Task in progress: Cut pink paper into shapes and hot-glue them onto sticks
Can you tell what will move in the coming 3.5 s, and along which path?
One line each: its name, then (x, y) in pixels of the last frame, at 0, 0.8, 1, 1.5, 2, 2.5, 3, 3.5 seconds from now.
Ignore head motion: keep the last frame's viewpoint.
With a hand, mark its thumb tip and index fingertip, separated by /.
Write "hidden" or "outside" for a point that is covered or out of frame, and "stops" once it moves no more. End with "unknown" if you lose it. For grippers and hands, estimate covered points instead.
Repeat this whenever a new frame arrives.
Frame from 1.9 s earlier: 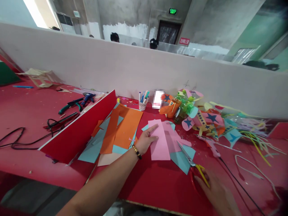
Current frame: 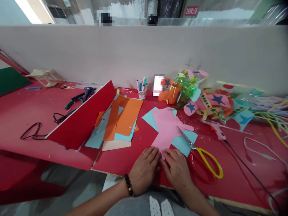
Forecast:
scissors with red and yellow handles: (195, 148) (195, 148) (195, 148) (194, 148) (196, 151) (181, 145) (172, 119) (180, 115)
pink paper piece: (160, 146) (159, 148) (159, 147) (153, 148) (153, 147) (150, 143) (154, 129) (164, 118)
left hand: (158, 167)/(163, 154) (159, 180)/(162, 163) (156, 179)/(163, 162) (146, 170)/(152, 166) (146, 157)/(147, 140) (147, 151)/(146, 142) (157, 127)/(154, 131) (150, 111)/(156, 114)
right hand: (164, 159)/(161, 153) (160, 162)/(156, 147) (162, 158)/(158, 145) (202, 162)/(200, 153) (198, 162)/(199, 156) (175, 153)/(179, 151) (163, 124)/(169, 125) (167, 122)/(174, 119)

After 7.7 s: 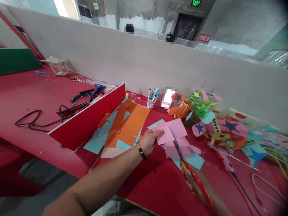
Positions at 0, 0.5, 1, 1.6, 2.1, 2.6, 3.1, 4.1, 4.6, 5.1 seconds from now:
scissors with red and yellow handles: (183, 162) (178, 152) (176, 146) (173, 140) (186, 139) (185, 142) (202, 144) (194, 159) (191, 167) (180, 141)
pink paper piece: (166, 132) (163, 131) (156, 128) (163, 163) (168, 156) (170, 158) (173, 143) (166, 132) (165, 133) (164, 140)
left hand: (165, 131)/(165, 131) (163, 129)/(163, 129) (160, 126)/(160, 126) (170, 168)/(166, 164) (171, 150)/(171, 151) (168, 145)/(164, 148) (173, 142)/(172, 143) (165, 133)/(161, 135) (166, 133)/(164, 135) (170, 139)/(170, 137)
right hand: (185, 168)/(185, 177) (180, 157)/(182, 168) unknown

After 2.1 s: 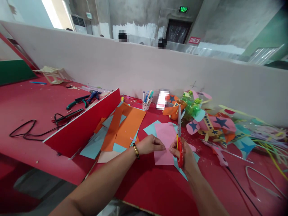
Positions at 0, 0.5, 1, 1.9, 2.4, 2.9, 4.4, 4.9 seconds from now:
scissors with red and yellow handles: (179, 137) (179, 140) (194, 141) (186, 156) (184, 163) (173, 140) hidden (176, 169)
pink paper piece: (163, 155) (165, 157) (167, 142) (160, 132) (159, 133) (158, 140) (156, 128) (160, 132)
left hand: (166, 149)/(166, 150) (162, 144)/(160, 148) (167, 141)/(167, 142) (158, 133)/(155, 136) (159, 133)/(158, 135) (163, 138)/(164, 136) (154, 130)/(147, 121) (155, 132)/(150, 123)
right hand: (170, 147)/(176, 144) (170, 148)/(176, 146) (177, 143)/(181, 144) (191, 164)/(177, 166) (189, 173)/(177, 176) (163, 143)/(168, 142) unknown

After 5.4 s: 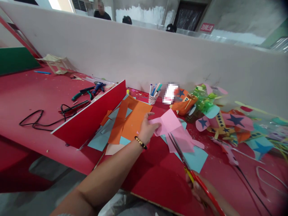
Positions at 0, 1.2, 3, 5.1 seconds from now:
scissors with red and yellow handles: hidden (181, 159) hidden (218, 184)
pink paper piece: (166, 124) (170, 127) (168, 130) (147, 155)
left hand: (161, 124)/(154, 115) (164, 128)/(158, 118) (167, 129)/(161, 119) (149, 151)/(150, 142)

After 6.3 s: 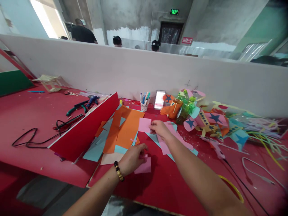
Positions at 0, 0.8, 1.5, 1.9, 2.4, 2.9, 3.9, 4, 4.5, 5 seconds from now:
pink paper piece: (144, 165) (163, 139) (167, 140) (162, 148) (167, 151) stops
small pink paper square: (145, 125) (126, 141) stops
pink paper square: hidden hidden hidden (160, 131) (144, 168) stops
left hand: (144, 160)/(148, 152) (164, 135)/(158, 132) (163, 136)/(159, 136) (157, 129)/(154, 130) (168, 144)/(165, 144) (168, 138)/(164, 144) (169, 141)/(167, 142) (169, 141)/(167, 142) (168, 141)/(167, 141) (169, 143)/(169, 140)
right hand: (148, 126)/(149, 128) (174, 136)/(169, 133) (171, 141)/(169, 140) (166, 149)/(165, 147) (169, 143)/(169, 141) stops

